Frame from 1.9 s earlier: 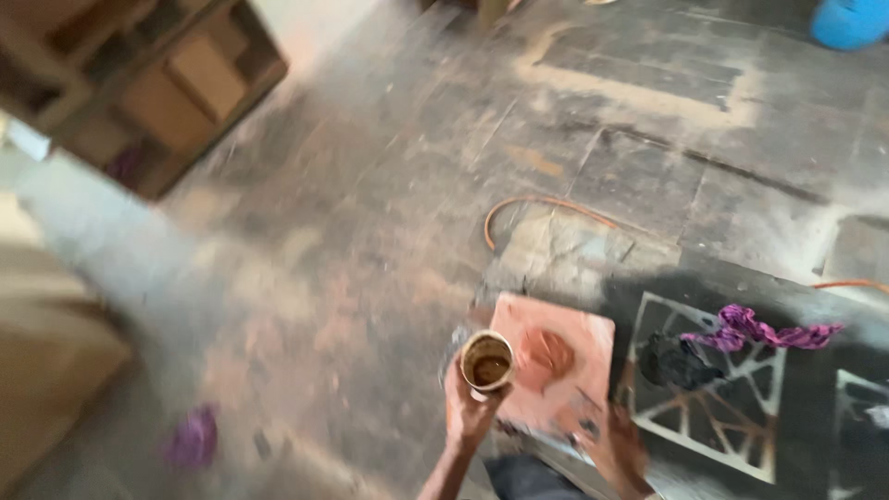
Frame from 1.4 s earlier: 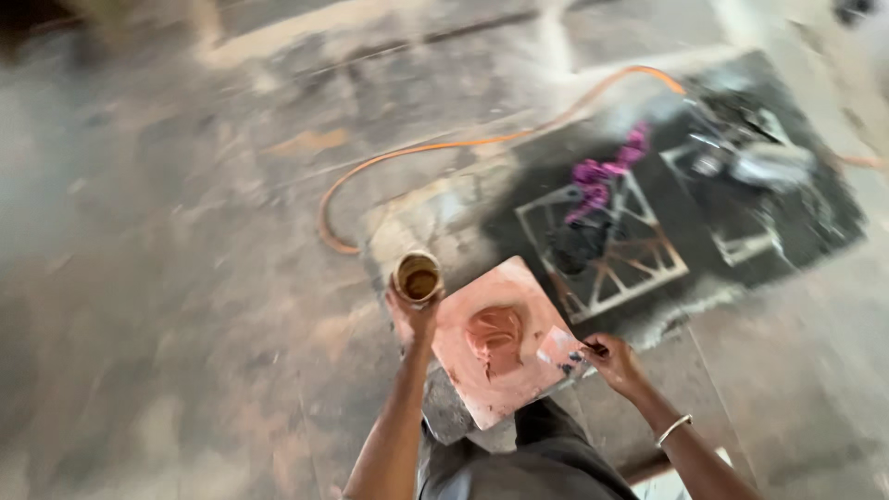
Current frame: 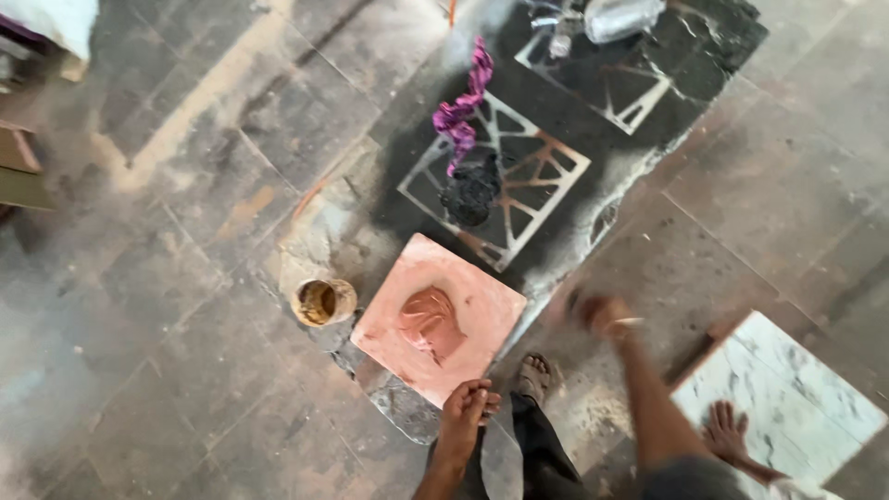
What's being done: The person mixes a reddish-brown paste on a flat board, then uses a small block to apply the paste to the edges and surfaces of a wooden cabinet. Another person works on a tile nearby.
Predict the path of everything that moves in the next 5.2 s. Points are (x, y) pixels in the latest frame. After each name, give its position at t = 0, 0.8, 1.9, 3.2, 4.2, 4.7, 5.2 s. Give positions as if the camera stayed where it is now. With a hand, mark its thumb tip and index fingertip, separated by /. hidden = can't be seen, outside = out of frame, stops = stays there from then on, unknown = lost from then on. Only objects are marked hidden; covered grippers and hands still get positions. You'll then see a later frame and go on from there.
flat metal scraper: (565, 306) (575, 335) (395, 432) (456, 362) (511, 321) (424, 304) (420, 326)
left hand: (486, 393)/(491, 386) (501, 403)/(509, 401) (387, 416)/(390, 422) (391, 364)/(379, 316) (384, 361)/(378, 315) stops
right hand: (578, 305)/(585, 293) (594, 351)/(596, 356) (400, 478)/(393, 453) (455, 353)/(463, 345) (522, 314)/(523, 311) (431, 309)/(422, 297) (431, 361)/(425, 346)

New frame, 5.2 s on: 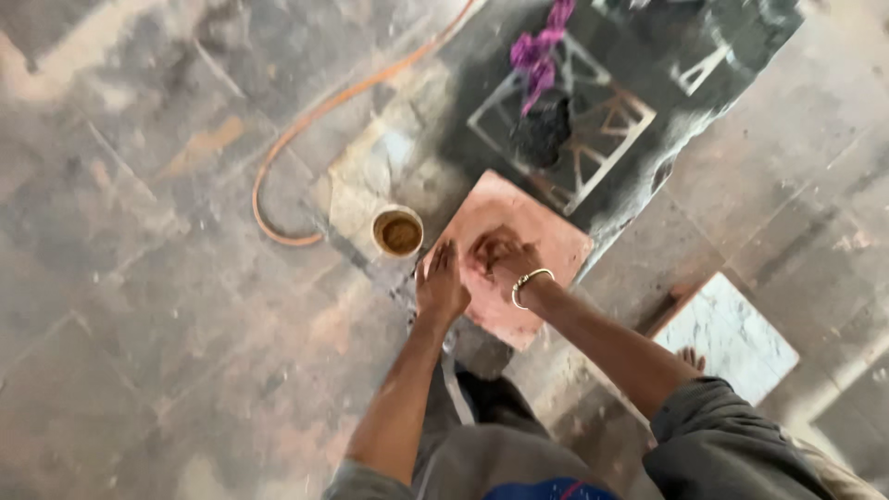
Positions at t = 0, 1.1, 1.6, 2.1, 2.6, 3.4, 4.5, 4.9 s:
paper cup of brown liquid: (397, 232) (397, 232) (397, 232) (417, 235) (451, 249) (468, 260) (398, 220) (398, 220)
flat metal scraper: (490, 253) (509, 251) (506, 245) (532, 241) (500, 245) (530, 296) (501, 292) (504, 256)
left hand: (455, 282)/(450, 239) (448, 289)/(452, 250) (407, 259)/(358, 223) (428, 256)/(399, 210) (460, 269)/(435, 222) (461, 286)/(465, 232) (430, 261)/(391, 240) (463, 287)/(441, 240)
right hand: (505, 286)/(493, 273) (512, 271)/(512, 269) (501, 256)/(516, 241) (540, 235)/(549, 240) (514, 244)/(523, 247) (545, 296)/(543, 293) (511, 292)/(515, 290) (512, 270)/(505, 254)

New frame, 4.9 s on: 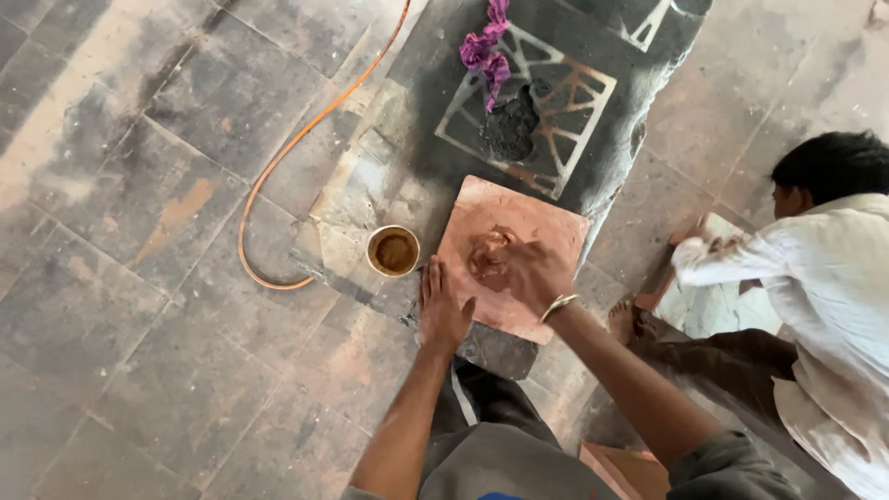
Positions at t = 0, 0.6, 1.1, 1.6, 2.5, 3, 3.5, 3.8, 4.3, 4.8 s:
flat metal scraper: (506, 258) (548, 222) (464, 227) (502, 257) (534, 273) (494, 252) (516, 298) (521, 256) (506, 255) (497, 244)
left hand: (473, 299)/(440, 259) (472, 301)/(444, 253) (468, 306)/(442, 254) (473, 311)/(444, 260) (470, 296)/(446, 257) (470, 301)/(447, 258) (465, 294)/(448, 251) (460, 292)/(443, 253) (454, 302)/(442, 262) (458, 306)/(442, 268)
right hand: (517, 270)/(507, 257) (556, 212)/(561, 210) (470, 228)/(466, 224) (511, 278)/(506, 267) (538, 268)/(534, 264) (496, 271)/(504, 257) (525, 294)/(526, 296) (531, 264)/(532, 251) (513, 258)/(503, 259) (507, 253)/(496, 246)

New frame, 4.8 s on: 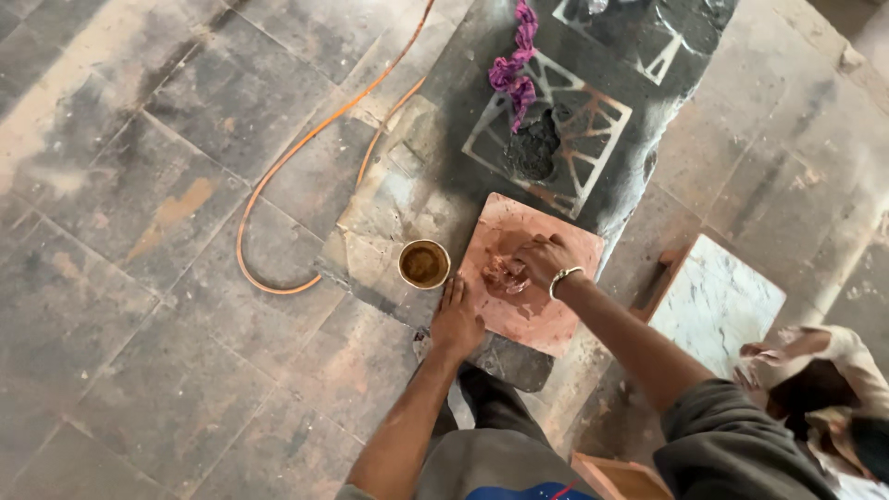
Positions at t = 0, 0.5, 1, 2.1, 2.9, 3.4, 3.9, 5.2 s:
flat metal scraper: (520, 258) (503, 262) (496, 272) (506, 312) (567, 293) (530, 297) (523, 273) (513, 247)
lump of reddish-brown paste: (504, 272) (501, 274) (502, 278) (517, 264) (523, 270) (514, 263) (518, 255) (514, 272)
left hand: (478, 318)/(463, 280) (480, 323)/(461, 291) (472, 332)/(458, 307) (474, 334)/(465, 303) (492, 322)/(477, 290) (662, 358)/(702, 350) (641, 480)/(715, 468) (485, 308)/(460, 272)
right hand: (529, 268)/(518, 261) (511, 267)/(504, 261) (502, 292)/(499, 276) (518, 312)/(506, 317) (577, 288)/(579, 280) (535, 291)/(538, 283) (525, 285)/(525, 278) (521, 249)/(505, 240)

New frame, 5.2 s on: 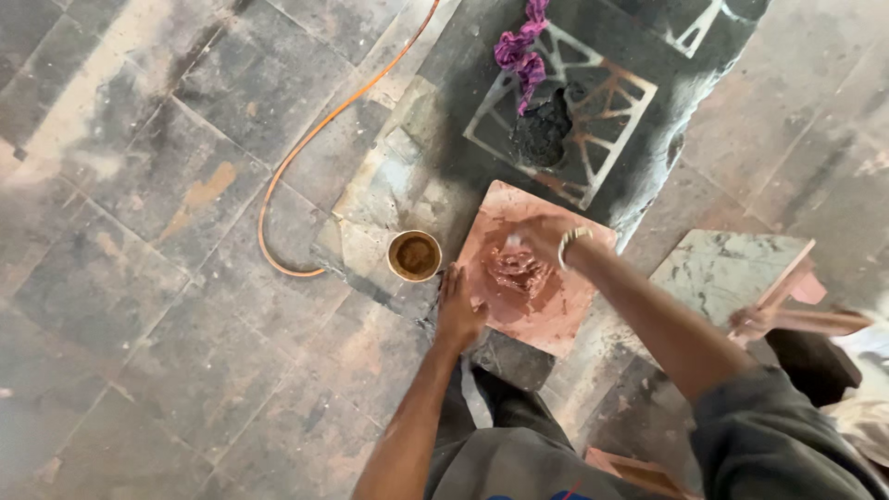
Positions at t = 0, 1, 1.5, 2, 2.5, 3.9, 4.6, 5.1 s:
flat metal scraper: (515, 242) (549, 303) (523, 271) (591, 257) (529, 269) (473, 267) (495, 305) (513, 282)
lump of reddish-brown paste: (515, 268) (520, 267) (520, 266) (519, 267) (506, 273) (496, 276) (509, 262) (506, 264)
left hand: (485, 304)/(460, 266) (490, 307)/(466, 266) (489, 305)/(464, 264) (488, 306)/(462, 264) (484, 308)/(460, 265) (459, 312)/(439, 278) (463, 320)/(442, 283) (478, 320)/(459, 285)
right hand: (524, 243)/(508, 233) (553, 298)/(558, 301) (524, 295)/(512, 278) (601, 245)/(602, 245) (540, 274)/(520, 265) (487, 284)/(478, 270) (510, 309)/(492, 315) (526, 296)/(514, 302)

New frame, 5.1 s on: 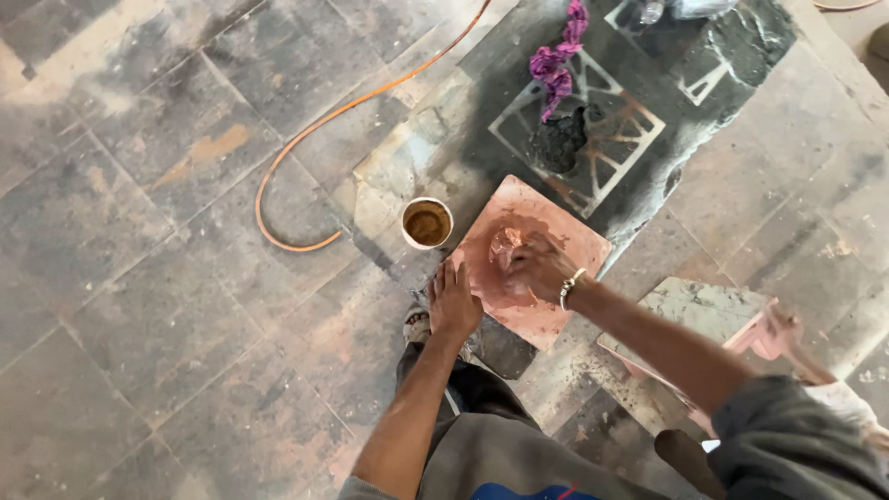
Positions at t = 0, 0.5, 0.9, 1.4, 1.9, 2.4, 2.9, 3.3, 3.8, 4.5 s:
flat metal scraper: (514, 264) (553, 323) (542, 282) (528, 265) (541, 243) (526, 231) (501, 235) (495, 238) (513, 265) (565, 282)
right hand: (524, 278)/(511, 283) (568, 317)/(566, 311) (552, 273)/(557, 264) (533, 270)/(529, 268) (550, 249)/(550, 247) (526, 254)/(529, 245) (508, 240)/(508, 234) (495, 234)/(497, 228) (520, 279)/(516, 279) (548, 284)/(553, 276)

